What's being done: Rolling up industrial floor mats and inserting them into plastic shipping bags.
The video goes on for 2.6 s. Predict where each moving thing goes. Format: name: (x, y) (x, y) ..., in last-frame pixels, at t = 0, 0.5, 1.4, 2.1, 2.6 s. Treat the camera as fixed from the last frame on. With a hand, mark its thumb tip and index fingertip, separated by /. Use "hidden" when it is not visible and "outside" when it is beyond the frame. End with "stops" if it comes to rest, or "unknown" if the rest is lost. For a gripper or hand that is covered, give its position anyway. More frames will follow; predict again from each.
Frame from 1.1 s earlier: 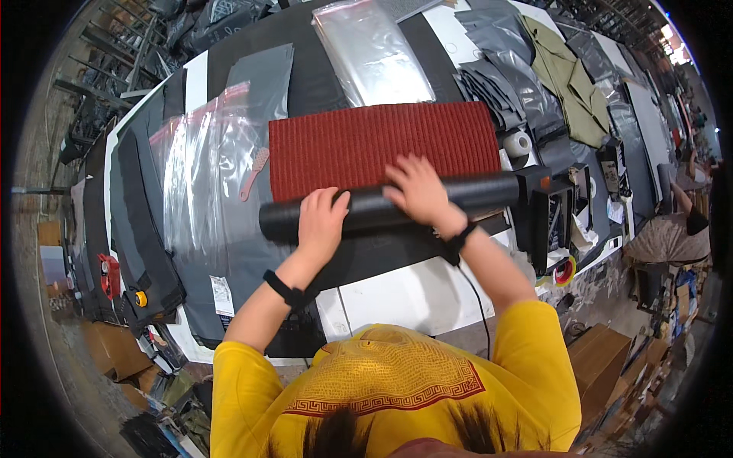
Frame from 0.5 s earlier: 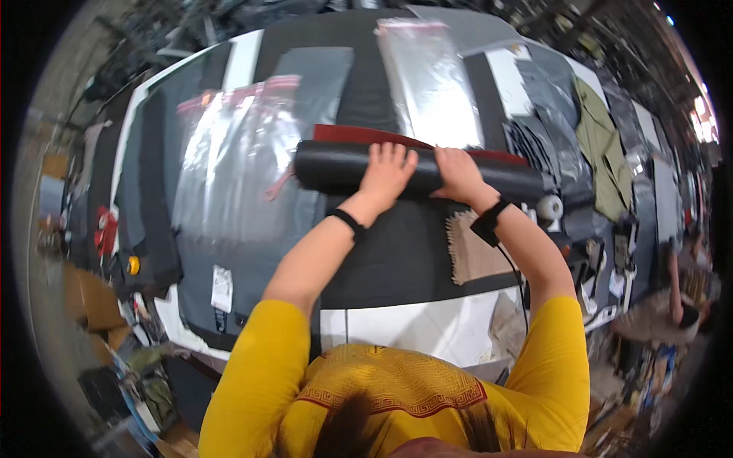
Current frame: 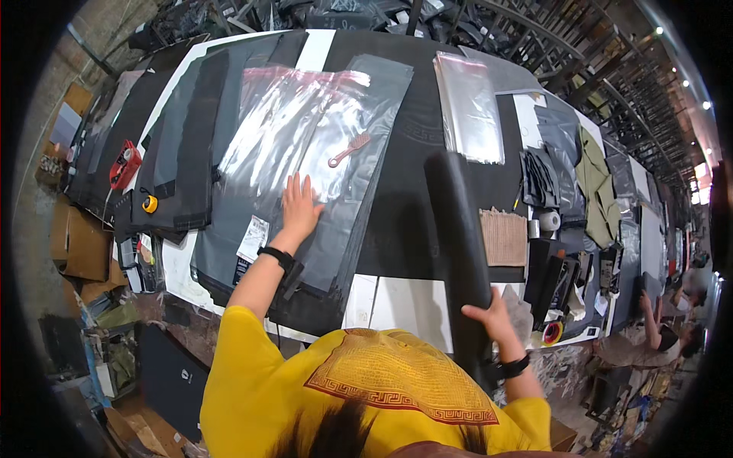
red ribbed floor mat with black backing: (464, 263) (437, 293) (441, 301) stops
pink hand brush: (349, 150) (357, 151) (200, 154) (194, 167) (194, 167)
clear plastic bag with red seal strip: (268, 147) (268, 147) (268, 147) (266, 164) (322, 174)
left hand: (324, 204)/(315, 178) (350, 165)/(348, 158) (205, 161)/(200, 156) (257, 146)/(256, 145) (378, 227)/(388, 216)
right hand: (464, 307)/(482, 287) (423, 330)/(453, 322) (427, 331)/(459, 321) stops

